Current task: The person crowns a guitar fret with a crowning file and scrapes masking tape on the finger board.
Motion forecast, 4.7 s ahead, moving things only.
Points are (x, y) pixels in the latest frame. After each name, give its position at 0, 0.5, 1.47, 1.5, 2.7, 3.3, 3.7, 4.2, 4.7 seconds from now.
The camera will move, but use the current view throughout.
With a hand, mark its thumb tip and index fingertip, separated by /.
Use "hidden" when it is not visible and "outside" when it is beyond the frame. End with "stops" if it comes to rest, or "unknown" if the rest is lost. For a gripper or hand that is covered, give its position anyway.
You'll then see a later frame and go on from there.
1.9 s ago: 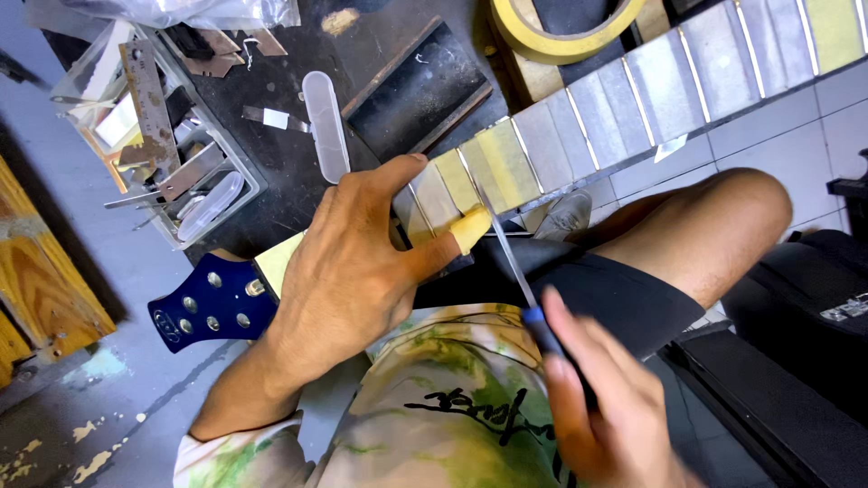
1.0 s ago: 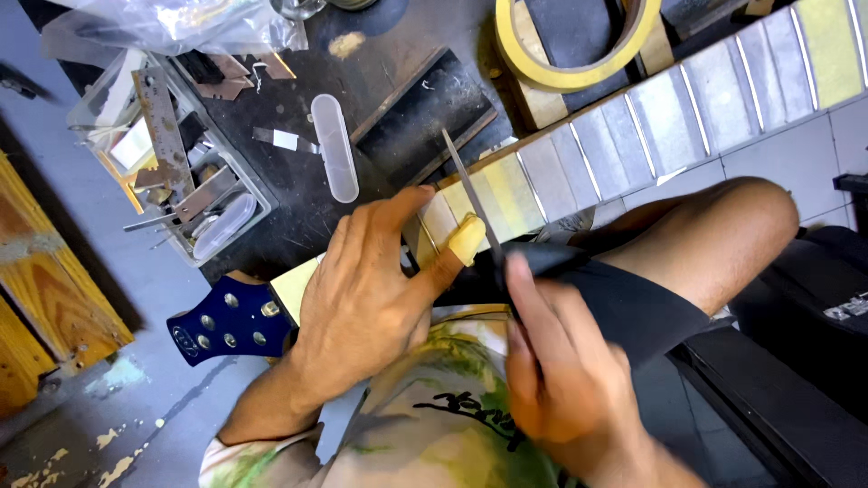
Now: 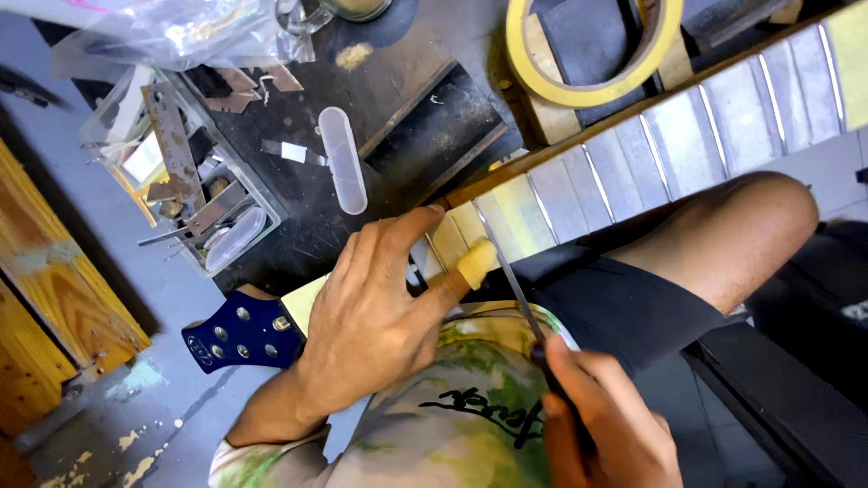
crowning file with blue and black handle: (533, 328) (528, 321) (515, 292) (503, 270) (540, 348) (503, 274) (520, 300) (529, 323) (548, 353)
left hand: (437, 276)/(466, 257) (444, 285)/(482, 258) (450, 276)/(463, 246) (451, 277)/(462, 247) (436, 281)/(488, 258) (452, 282)/(478, 261) (445, 283)/(482, 271) (441, 274)/(493, 257) (442, 288)/(464, 274)
right hand: (551, 394)/(543, 340) (555, 389)/(532, 336) (538, 366)/(529, 304) (525, 353)/(519, 283) (560, 402)/(546, 366) (524, 352)/(523, 293) (539, 375)/(523, 313) (550, 389)/(549, 340) (569, 413)/(565, 353)

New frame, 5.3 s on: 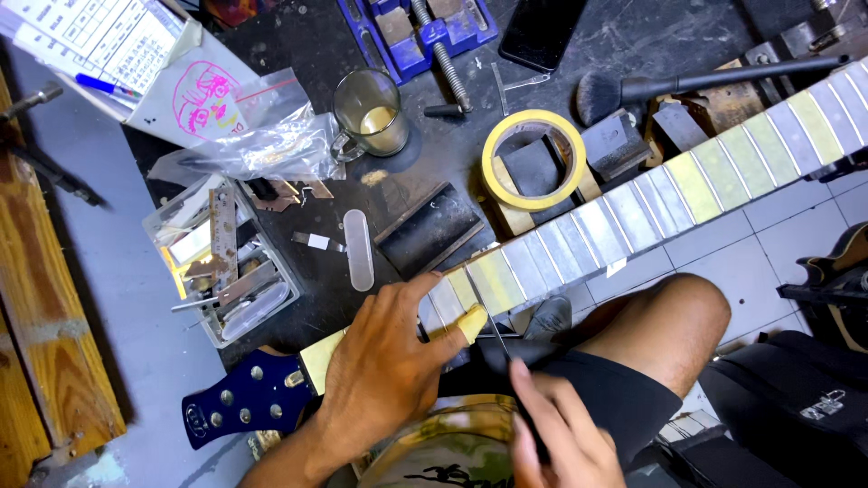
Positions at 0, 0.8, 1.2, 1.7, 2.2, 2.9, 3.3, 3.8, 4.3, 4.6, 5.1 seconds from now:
crowning file with blue and black handle: (509, 359) (519, 386) (528, 386) (510, 361) (487, 317) (529, 393) (529, 395) (529, 397) (524, 388) (522, 384) (565, 376)
left hand: (433, 347)/(456, 329) (430, 347)/(467, 309) (436, 338)/(456, 311) (437, 337)/(461, 316) (446, 330)/(472, 302) (446, 334)/(467, 321) (444, 336)/(466, 320) (443, 345)/(458, 334) (455, 340)/(466, 318) (459, 347)/(458, 330) (456, 327)/(453, 290)
right hand: (523, 415)/(515, 364) (534, 439)/(529, 383) (547, 434)/(535, 385) (535, 425)/(522, 366) (506, 399)/(498, 330) (555, 438)/(541, 389) (549, 444)/(540, 388) (550, 447)/(541, 402) (551, 436)/(531, 393) (544, 437)/(535, 392) (587, 441)/(587, 381)

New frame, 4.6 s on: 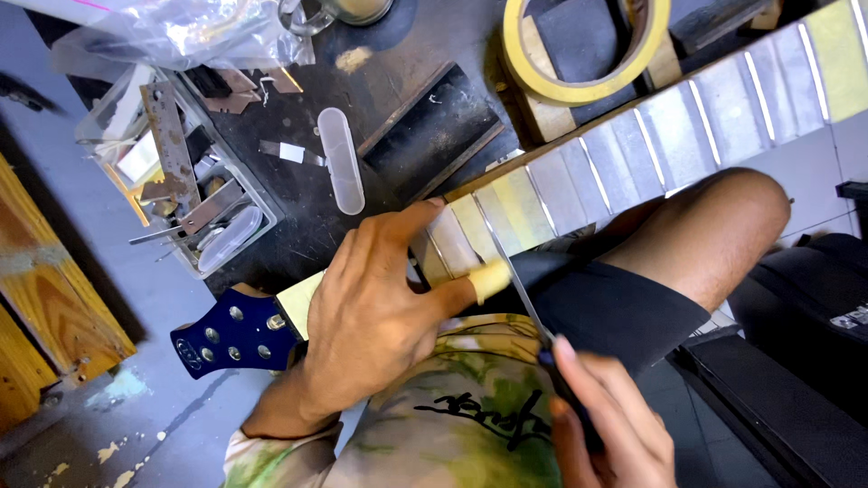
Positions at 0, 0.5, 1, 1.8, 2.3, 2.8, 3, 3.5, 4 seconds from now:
crowning file with blue and black handle: (541, 333) (593, 322) (541, 323) (527, 301) (505, 263) (580, 324) (570, 330) (546, 335) (520, 277)
left hand: (465, 290)/(464, 271) (462, 266)/(457, 221) (424, 286)/(449, 293) (461, 270)/(457, 254) (445, 268)/(460, 254) (486, 257)/(450, 222) (490, 263)/(452, 219) (458, 271)/(476, 250) (448, 263)/(479, 240)
right hand: (563, 395)/(556, 345) (614, 399)/(620, 327) (570, 392)/(565, 327) (553, 377)/(549, 302) (529, 346)/(528, 271) (587, 401)/(608, 337) (581, 409)/(595, 354) (557, 407)/(552, 357) (528, 370)/(534, 303)

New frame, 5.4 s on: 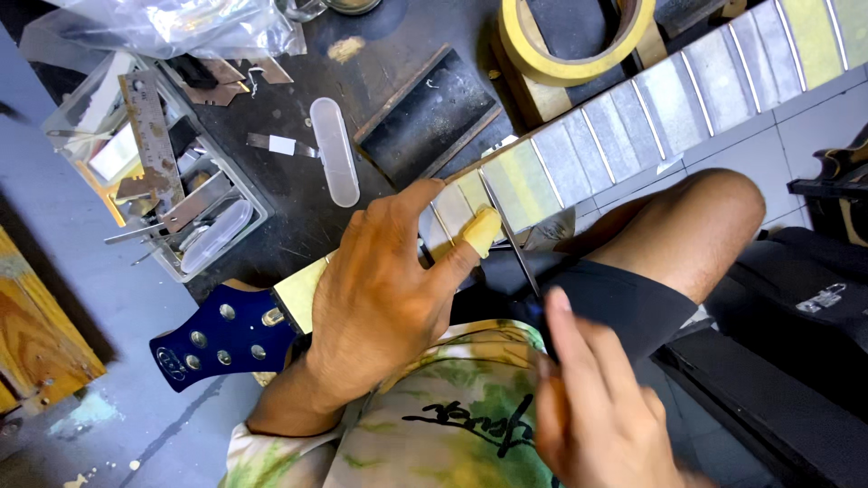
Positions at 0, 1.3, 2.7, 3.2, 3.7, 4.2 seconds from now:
crowning file with blue and black handle: (532, 287) (513, 248) (518, 260) (517, 257) (519, 257) (538, 290)
left hand: (463, 247)/(478, 218) (460, 251)/(490, 222) (446, 254)/(468, 246) (441, 257)/(468, 247) (446, 255)/(474, 246) (447, 262)/(476, 256)
right hand: (547, 362)/(555, 295) (542, 352)/(524, 275) (524, 343)/(527, 281) (525, 342)/(531, 281) (527, 338)/(532, 274) (546, 364)/(548, 307)

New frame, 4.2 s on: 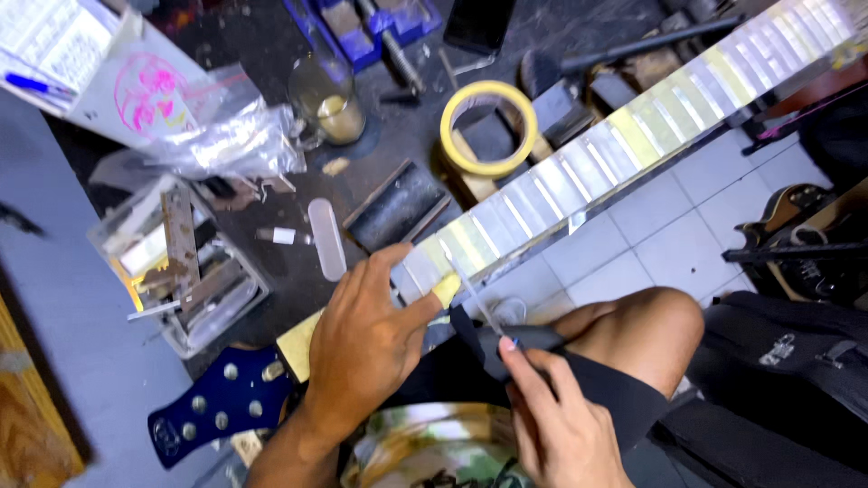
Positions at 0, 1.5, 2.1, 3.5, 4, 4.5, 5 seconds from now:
crowning file with blue and black handle: (496, 329) (517, 354) (463, 287) (499, 330) (498, 336) (461, 285) (488, 324)
left hand: (418, 306)/(439, 296) (419, 289)/(449, 281) (434, 291)/(445, 262) (436, 296)/(437, 261) (414, 298)/(442, 267) (437, 289)/(448, 263) (419, 290)/(450, 262)
right hand: (514, 396)/(506, 342) (546, 402)/(514, 367) (503, 366)/(463, 301) (522, 385)/(511, 335) (545, 411)/(490, 346) (504, 363)/(465, 293) (516, 385)/(493, 338)

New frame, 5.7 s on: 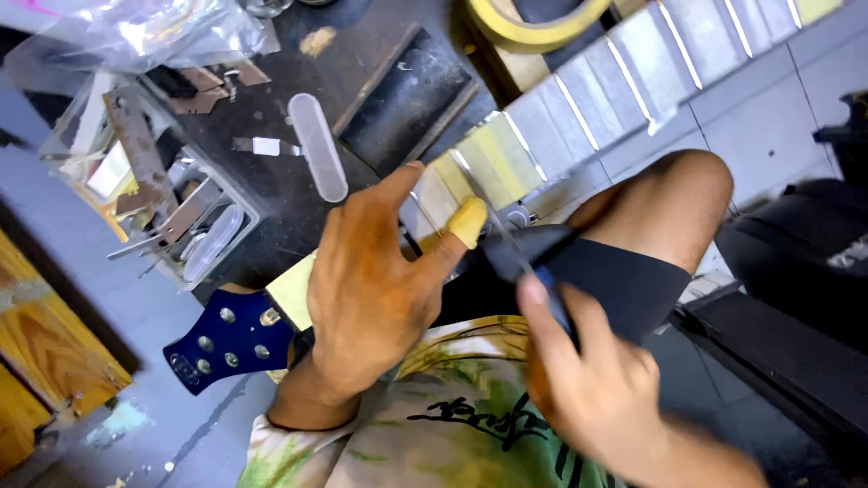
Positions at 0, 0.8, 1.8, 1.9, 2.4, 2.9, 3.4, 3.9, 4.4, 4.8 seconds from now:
crowning file with blue and black handle: (523, 263) (528, 271) (550, 236) (561, 262) (547, 298) (546, 299) (513, 233) (553, 302) stops
left hand: (452, 233)/(473, 203) (462, 244)/(419, 174) (444, 231)/(452, 226) (447, 228)/(454, 210) (449, 237)/(451, 229) (457, 231)/(464, 220) (452, 234)/(449, 224) (448, 236)/(453, 229) (448, 229)/(461, 218) (456, 235)/(452, 216)
right hand: (555, 334)/(529, 284) (558, 331)/(555, 289) (577, 309)/(589, 246) (592, 328)/(596, 264) (585, 346)/(574, 299) (585, 359)/(565, 307) (560, 294)/(544, 235) (595, 361)/(571, 308) (583, 372)/(549, 314) (578, 362)/(550, 315)

